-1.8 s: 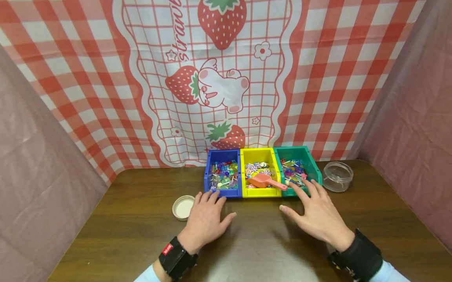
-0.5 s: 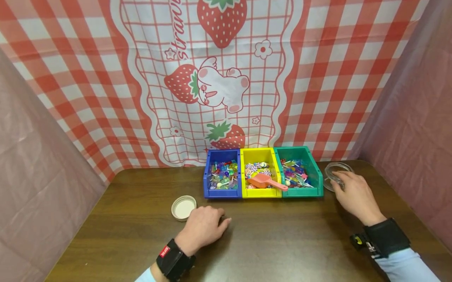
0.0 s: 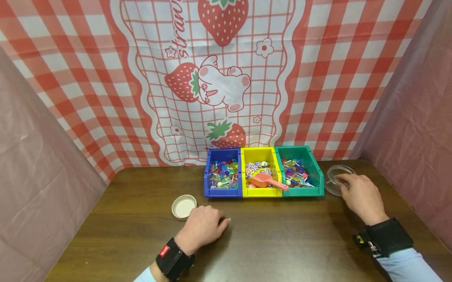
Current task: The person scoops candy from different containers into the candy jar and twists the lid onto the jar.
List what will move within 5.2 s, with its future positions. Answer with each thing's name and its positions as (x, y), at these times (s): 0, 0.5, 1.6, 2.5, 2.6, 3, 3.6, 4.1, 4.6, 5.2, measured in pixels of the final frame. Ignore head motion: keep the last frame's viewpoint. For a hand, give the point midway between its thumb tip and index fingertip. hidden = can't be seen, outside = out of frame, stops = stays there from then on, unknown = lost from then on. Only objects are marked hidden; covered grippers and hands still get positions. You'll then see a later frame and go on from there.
clear round jar: (340, 179) (341, 188) (337, 204) (326, 211) (323, 213) (314, 217) (299, 222) (285, 228) (273, 231) (265, 231)
right hand: (341, 181) (341, 188) (335, 206) (326, 216) (324, 218) (316, 223) (303, 230) (290, 237) (279, 239) (271, 241)

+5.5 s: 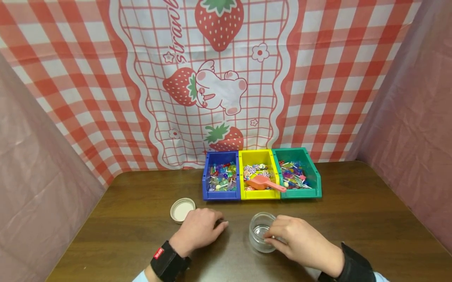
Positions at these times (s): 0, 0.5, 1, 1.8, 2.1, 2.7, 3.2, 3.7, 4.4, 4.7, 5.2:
pink plastic scoop: (263, 183) (263, 183) (263, 183) (262, 182) (262, 182) (261, 178) (260, 174) (257, 163) (253, 167) (255, 171) (259, 177)
left hand: (229, 221) (208, 186) (212, 176) stops
right hand: (268, 241) (267, 240) (277, 197) (273, 185) (276, 184) (271, 177) (270, 176) (268, 165) (263, 166) (265, 168) (267, 172)

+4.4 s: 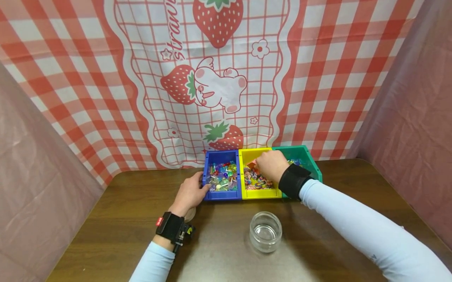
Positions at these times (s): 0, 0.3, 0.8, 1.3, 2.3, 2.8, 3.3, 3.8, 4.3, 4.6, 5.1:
pink plastic scoop: (254, 166) (255, 170) (259, 176) (259, 177) (255, 177) (250, 170) (254, 169) (257, 174) (263, 173) (263, 175) (257, 176)
right hand: (264, 165) (265, 166) (267, 171) (267, 172) (265, 174) (260, 171) (269, 168) (271, 169) (273, 165) (273, 165) (266, 168)

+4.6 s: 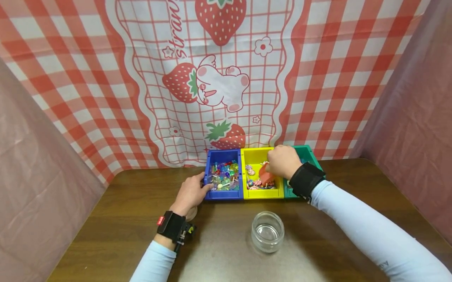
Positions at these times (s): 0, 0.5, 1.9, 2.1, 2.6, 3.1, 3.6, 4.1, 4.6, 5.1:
pink plastic scoop: (266, 175) (259, 175) (258, 178) (258, 175) (259, 169) (258, 173) (256, 170) (258, 169) (261, 171) (262, 176)
right hand: (276, 165) (269, 167) (269, 172) (270, 171) (273, 167) (270, 169) (266, 166) (271, 166) stops

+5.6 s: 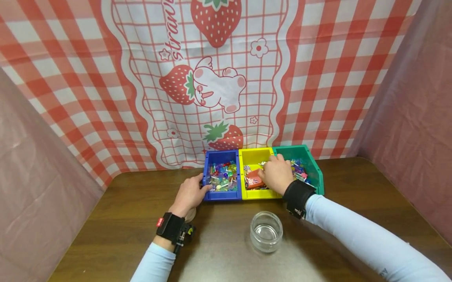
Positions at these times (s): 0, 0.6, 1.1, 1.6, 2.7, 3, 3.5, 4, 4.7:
pink plastic scoop: (255, 179) (258, 176) (260, 171) (268, 179) (275, 215) (274, 217) (273, 219) (268, 175) (264, 179)
scoopful of swirl lollipop candies: hidden (250, 177) (251, 170) (257, 181) (269, 222) (268, 224) (264, 232) stops
right hand: (266, 173) (272, 172) (276, 169) (283, 176) (287, 207) (284, 208) (283, 208) (282, 169) (269, 173)

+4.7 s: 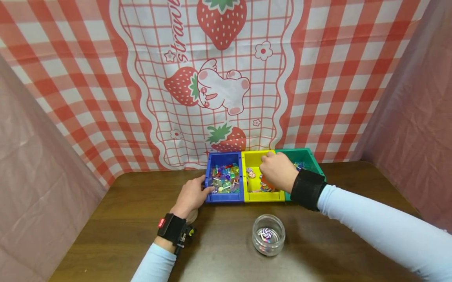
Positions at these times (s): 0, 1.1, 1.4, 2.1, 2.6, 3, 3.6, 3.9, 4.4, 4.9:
pink plastic scoop: (266, 182) (264, 182) (263, 182) (258, 183) (258, 182) (260, 179) (258, 183) (257, 183) (260, 183) (261, 177)

